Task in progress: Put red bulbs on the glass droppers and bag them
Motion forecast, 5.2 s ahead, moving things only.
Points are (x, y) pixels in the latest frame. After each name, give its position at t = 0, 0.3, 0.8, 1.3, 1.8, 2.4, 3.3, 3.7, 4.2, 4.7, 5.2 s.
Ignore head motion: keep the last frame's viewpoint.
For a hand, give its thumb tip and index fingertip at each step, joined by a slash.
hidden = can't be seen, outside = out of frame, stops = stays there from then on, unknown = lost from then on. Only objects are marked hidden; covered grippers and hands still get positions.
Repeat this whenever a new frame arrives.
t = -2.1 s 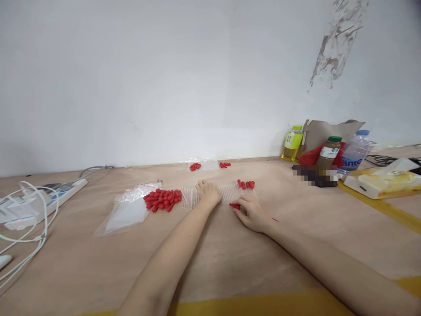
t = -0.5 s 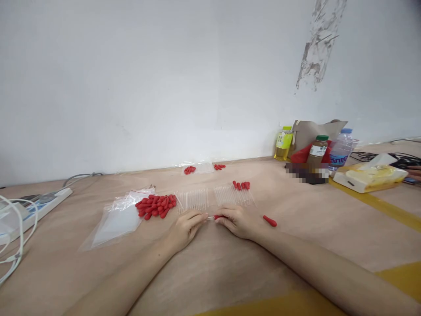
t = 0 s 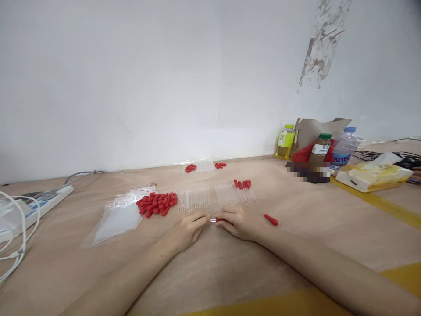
red rubber bulb: (219, 219) (220, 220) (222, 203) (249, 172) (253, 179) (251, 181) stops
clear glass dropper tube: (212, 220) (213, 220) (213, 210) (255, 184) (255, 188) (256, 192) stops
red rubber bulb: (271, 219) (271, 219) (271, 219) (271, 219) (271, 219) (271, 219) (271, 219) (271, 219) (271, 219) (236, 215) (205, 211)
clear glass dropper tube: hidden hidden hidden hidden hidden hidden hidden hidden hidden (260, 173) (241, 186)
left hand: (206, 223)/(213, 220) (209, 223)/(213, 225) (209, 218)/(214, 213) (211, 222)/(215, 217) (210, 222)/(214, 221) (211, 222)/(215, 221) (210, 222)/(215, 221) (211, 222)/(215, 221) (221, 223)/(226, 219) (279, 226)/(286, 228) (209, 208)/(210, 207)
right hand: (219, 222)/(214, 221) (219, 223)/(213, 222) (216, 209)/(215, 203) (246, 175)/(244, 173) (249, 181)/(249, 182) (246, 188)/(256, 191) (249, 184)/(252, 185) (247, 188)/(250, 193) (243, 185)/(249, 190) (257, 172)/(257, 178) (243, 177)/(239, 176)

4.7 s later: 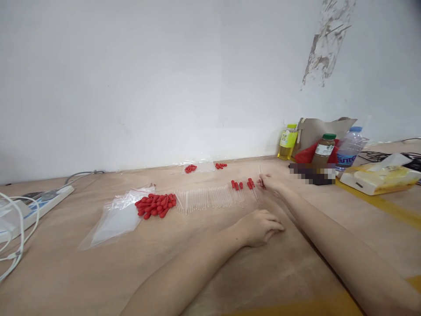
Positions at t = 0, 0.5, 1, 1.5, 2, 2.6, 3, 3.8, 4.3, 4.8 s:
red rubber bulb: (237, 218) (204, 214) (200, 210) (197, 212) (200, 221) (201, 224) (220, 186) (246, 185) stops
clear glass dropper tube: (261, 175) (241, 188) (212, 206) (209, 210) (210, 217) (210, 222) (231, 188) hidden hidden hidden
left hand: (281, 230)/(288, 233) (208, 211)/(209, 210) (200, 214)/(205, 210) (199, 214)/(204, 214) (203, 221)/(207, 222) (205, 226)/(209, 226) (200, 222)/(203, 208) (201, 224)/(205, 226) (201, 224)/(205, 227) (199, 221)/(197, 226)
right hand: (259, 173)/(258, 179) (244, 178)/(239, 177) (219, 208)/(215, 209) (218, 213)/(212, 213) (218, 215)/(213, 218) (216, 221)/(214, 226) (237, 192)/(236, 197) (244, 189)/(245, 190) (242, 193)/(244, 196) (245, 183)/(246, 185)

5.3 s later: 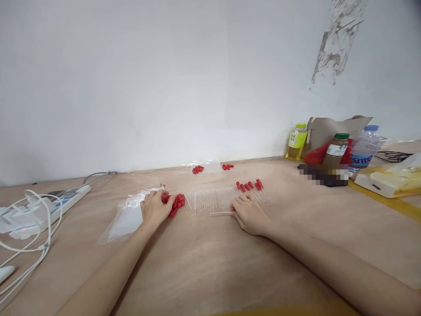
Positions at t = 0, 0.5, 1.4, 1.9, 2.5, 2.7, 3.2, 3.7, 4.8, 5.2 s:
red rubber bulb: hidden (191, 194) (208, 211) (213, 223) (208, 224) (207, 225) (209, 230) (209, 225) (250, 183) (252, 182)
clear glass dropper tube: (222, 213) (221, 217) (221, 212) (223, 220) (221, 220) (221, 222) (220, 226) (221, 224) hidden hidden
left hand: (173, 195)/(169, 196) (186, 198)/(186, 196) (209, 213)/(210, 215) (216, 224)/(218, 227) (216, 226)/(217, 228) (215, 226)/(214, 229) (217, 230)/(217, 233) (215, 232)/(218, 220) (212, 223)/(215, 224) (213, 224)/(215, 223)
right hand: (232, 212)/(233, 213) (224, 217)/(228, 215) (229, 213)/(223, 216) (229, 219)/(226, 223) (231, 217)/(227, 220) (227, 221)/(226, 225) (223, 226)/(225, 236) (226, 224)/(229, 226) (246, 192)/(249, 194) (247, 193)/(248, 195)

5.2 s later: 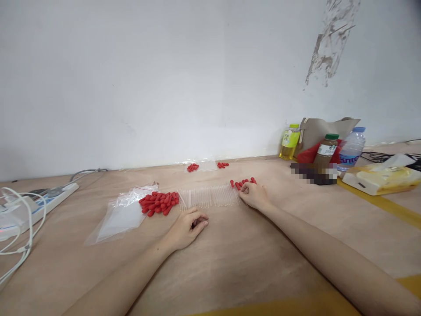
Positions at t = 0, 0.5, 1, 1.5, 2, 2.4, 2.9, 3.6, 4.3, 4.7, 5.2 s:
red rubber bulb: hidden hidden hidden hidden hidden hidden (168, 192) (208, 208) (208, 214) (208, 220) (208, 222)
clear glass dropper tube: hidden hidden hidden (235, 197) (227, 208) (227, 208) (227, 208) (223, 206) (220, 214) (222, 219) (220, 221)
left hand: (207, 222)/(209, 222) (206, 222)/(210, 221) (206, 222)/(209, 222) (195, 208)/(193, 213) (181, 193)/(174, 193) (179, 193)/(173, 192) (176, 190)/(172, 191) (212, 211)/(211, 210) (212, 215)/(216, 217) (215, 221)/(216, 225) (215, 223)/(217, 225)
right hand: (241, 191)/(242, 193) (240, 187)/(242, 192) (236, 189)/(242, 193) (237, 196)/(236, 197) (239, 211)/(231, 210) (238, 210)/(231, 210) (238, 210)/(231, 211) (233, 208)/(228, 210) (229, 214)/(221, 216) (230, 219)/(228, 224) (225, 220)/(225, 226)

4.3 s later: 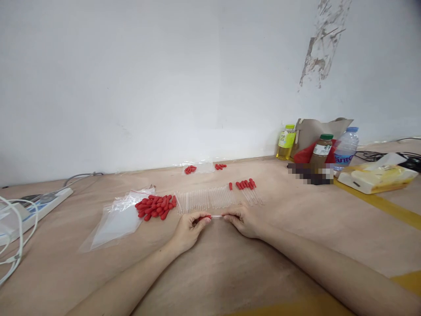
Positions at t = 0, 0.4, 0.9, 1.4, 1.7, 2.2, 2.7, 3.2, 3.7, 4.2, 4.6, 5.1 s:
red rubber bulb: (206, 217) (206, 224) (205, 226) (240, 175) (246, 180) (251, 181) hidden hidden hidden hidden hidden hidden
clear glass dropper tube: (218, 217) (219, 222) (217, 224) (246, 185) hidden hidden hidden hidden hidden hidden hidden hidden
red rubber bulb: hidden hidden hidden hidden hidden hidden hidden hidden hidden hidden (160, 200) (205, 226)
left hand: (210, 218)/(213, 220) (213, 225)/(214, 228) (213, 226)/(215, 228) (209, 227)/(211, 225) (208, 227)/(211, 226) (208, 226)/(211, 226) (209, 226)/(212, 225) (209, 226)/(211, 226) (210, 228)/(213, 226) (167, 197)/(159, 199) (167, 202)/(158, 205) (207, 228)/(207, 224)
right hand: (226, 216)/(219, 219) (227, 221)/(226, 227) (223, 222)/(223, 229) (246, 184)/(246, 189) (251, 187)/(250, 186) (241, 188)/(243, 190) (233, 186)/(238, 191) (236, 186)/(239, 190) (232, 190)/(235, 192) (236, 206)/(230, 201) (235, 208)/(230, 209) (237, 205)/(230, 203)

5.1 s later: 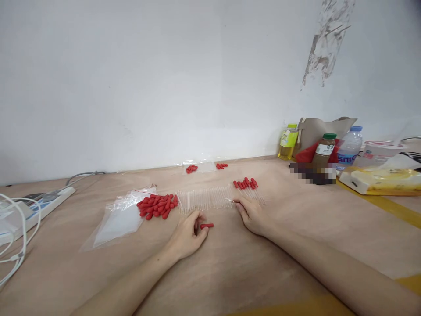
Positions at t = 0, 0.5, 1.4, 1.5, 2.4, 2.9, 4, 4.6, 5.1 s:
red rubber bulb: (207, 226) (205, 214) (206, 223) (206, 227) (253, 185) (253, 185) hidden hidden hidden
clear glass dropper tube: (231, 201) (220, 212) (219, 221) (219, 224) hidden hidden hidden hidden hidden
left hand: (208, 228)/(209, 223) (208, 216)/(209, 217) (212, 225)/(213, 226) (213, 227)/(214, 228) (209, 226)/(213, 225) (209, 225)/(214, 225) (210, 226)/(214, 225) (160, 184)/(157, 186) (156, 193)/(149, 195)
right hand: (239, 205)/(231, 203) (228, 214)/(223, 215) (226, 220)/(222, 225) (225, 223)/(223, 228) (251, 189)/(249, 190) (249, 187)/(252, 183) unknown

